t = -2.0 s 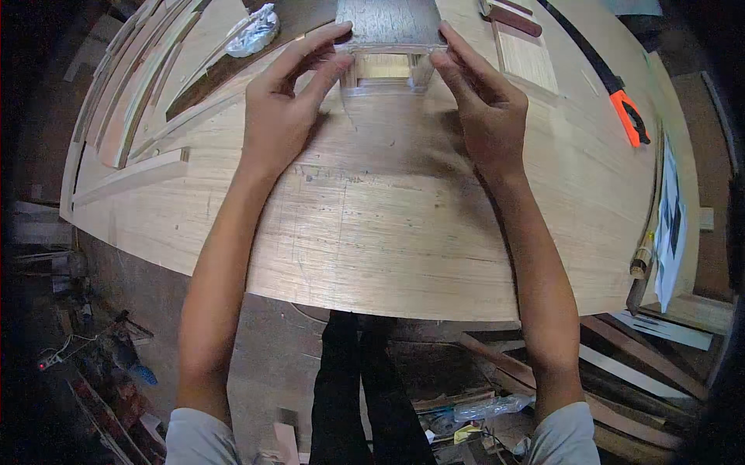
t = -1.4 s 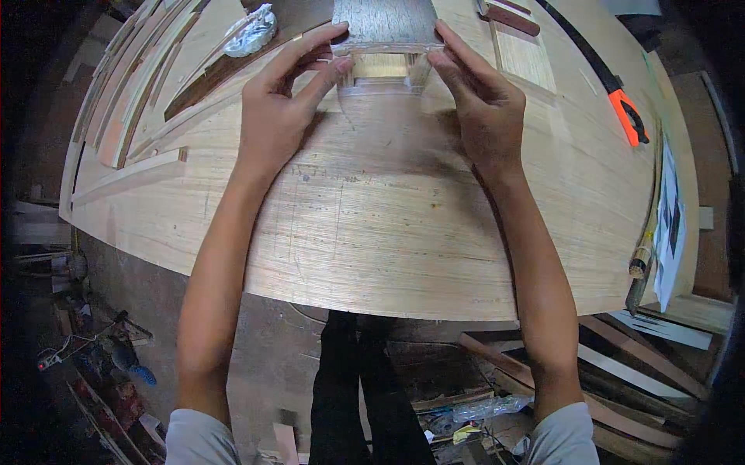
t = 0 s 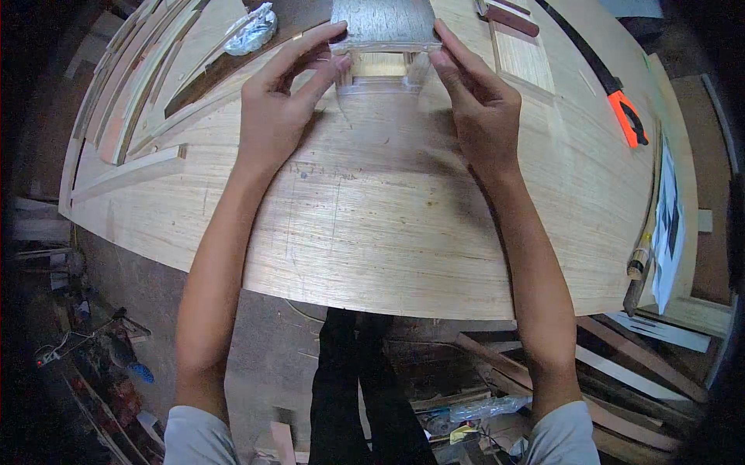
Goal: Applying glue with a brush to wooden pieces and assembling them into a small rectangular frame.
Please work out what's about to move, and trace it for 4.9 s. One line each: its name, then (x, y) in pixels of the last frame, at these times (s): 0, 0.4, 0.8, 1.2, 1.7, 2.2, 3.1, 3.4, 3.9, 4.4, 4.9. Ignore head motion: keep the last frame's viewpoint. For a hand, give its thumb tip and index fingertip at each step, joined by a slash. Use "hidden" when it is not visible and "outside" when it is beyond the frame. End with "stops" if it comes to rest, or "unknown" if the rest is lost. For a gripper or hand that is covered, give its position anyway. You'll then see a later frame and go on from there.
right hand: (432, 63)/(437, 27) (435, 60)/(439, 28) (439, 58)/(441, 27) (442, 58)/(447, 26) (433, 70)/(438, 50) (430, 70)/(438, 56) (432, 70)/(441, 52) (449, 65)/(451, 30) (457, 72)/(438, 37) (459, 81)/(438, 35) (459, 83)/(438, 35)

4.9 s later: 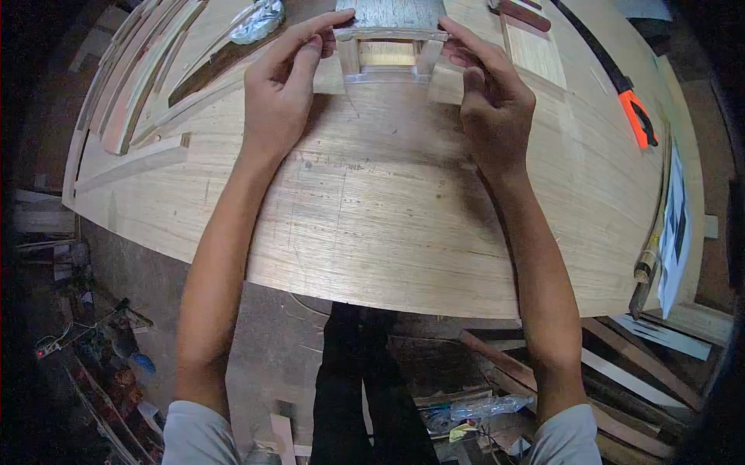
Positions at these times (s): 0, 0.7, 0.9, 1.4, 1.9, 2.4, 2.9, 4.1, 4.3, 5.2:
small wooden box frame with dark panel: (390, 35) (390, 27) (390, 25) (389, 21) (389, 21) (394, 34) (395, 25) (400, 59) stops
left hand: (319, 43)/(343, 15) (318, 40)/(344, 14) (320, 48)/(346, 24) (299, 44)/outside (309, 61)/(323, 63) (345, 41)/(360, 78) (369, 73)/(350, 78) (365, 200)/(338, 72) (364, 195)/(344, 70) (360, 194)/(349, 75)
right hand: (470, 74)/(449, 24) (473, 77)/(448, 23) (470, 86)/(446, 30) (476, 65)/(476, 33) (467, 78)/(460, 85) (461, 54)/(437, 81) (426, 77)/(439, 72) (434, 201)/(457, 76) (442, 201)/(441, 76) (442, 197)/(437, 79)

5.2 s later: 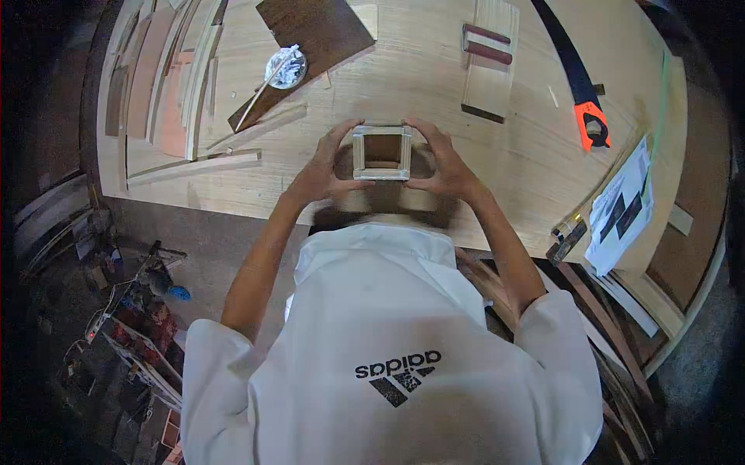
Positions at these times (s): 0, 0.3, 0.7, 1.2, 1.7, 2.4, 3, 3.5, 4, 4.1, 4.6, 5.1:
right hand: (407, 184)/(408, 122) (407, 186)/(408, 123) (409, 186)/(408, 123) (410, 185)/(408, 123) (407, 190)/(409, 124) (415, 199)/(408, 175) (415, 193)/(409, 169) (415, 196)/(409, 172) (408, 190)/(434, 125) (404, 190)/(429, 121) (410, 184)/(419, 121) (410, 185)/(411, 126)

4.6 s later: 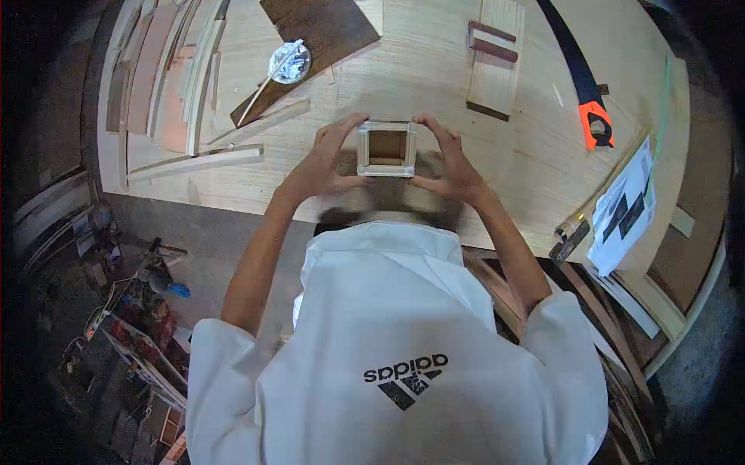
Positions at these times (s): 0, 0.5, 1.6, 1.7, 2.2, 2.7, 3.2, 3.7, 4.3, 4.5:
light wooden plank: (496, 63) (496, 63) (496, 63) (496, 63) (496, 63) (496, 63) (496, 63) (518, 50) (388, 135) (389, 137)
sanding block with red-brown sandpaper: (494, 42) (494, 42) (494, 42) (494, 42) (494, 42) (494, 42) (448, 34) stops
left hand: (364, 181)/(364, 117) (362, 181)/(365, 118) (362, 182)/(365, 118) (361, 182)/(365, 118) (367, 187)/(353, 108) (362, 186)/(331, 108) (319, 136)/(312, 112) (343, 155)/(315, 110) (315, 135)/(301, 107) (318, 140)/(303, 113)
right hand: (414, 181)/(425, 117) (414, 182)/(416, 122) (416, 179)/(416, 121) (415, 179)/(417, 119) (410, 187)/(428, 111) (478, 117)/(475, 117) (466, 35)/(492, 8) (484, 77)/(530, 46) (427, 175)/(400, 114) (430, 174)/(399, 117)

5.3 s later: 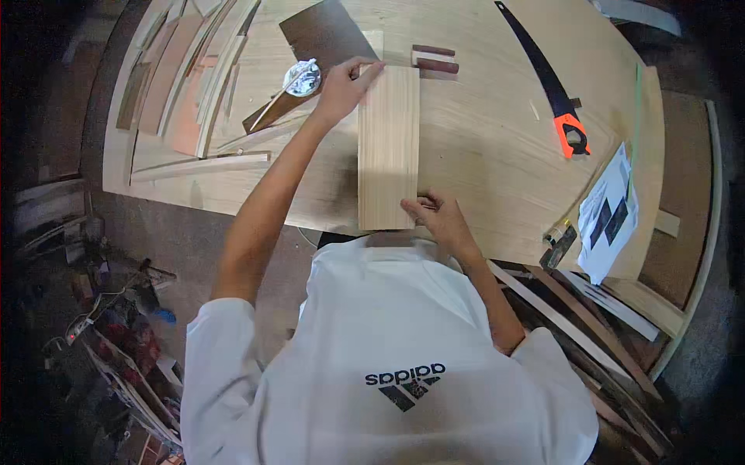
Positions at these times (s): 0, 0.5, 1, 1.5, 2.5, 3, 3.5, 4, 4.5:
light wooden plank: (389, 148) (383, 149) (383, 150) (385, 145) (386, 147) (381, 150) (385, 148) (448, 156) (488, 110)
left hand: (381, 67)/(377, 65) (376, 75)/(377, 73) (372, 72)/(368, 64) (399, 66)/(398, 49) (312, 176)/(313, 166) (314, 179)/(321, 178) (366, 210)/(365, 209) (424, 227)/(414, 207) (404, 198)/(405, 193)
right hand: (406, 203)/(408, 201) (400, 203)/(400, 202) (399, 200)/(406, 198) (333, 179)/(336, 145) (332, 154)/(350, 97) (357, 121)/(384, 74) (397, 93)/(409, 88) (470, 122)/(473, 113) (462, 125)/(504, 106)

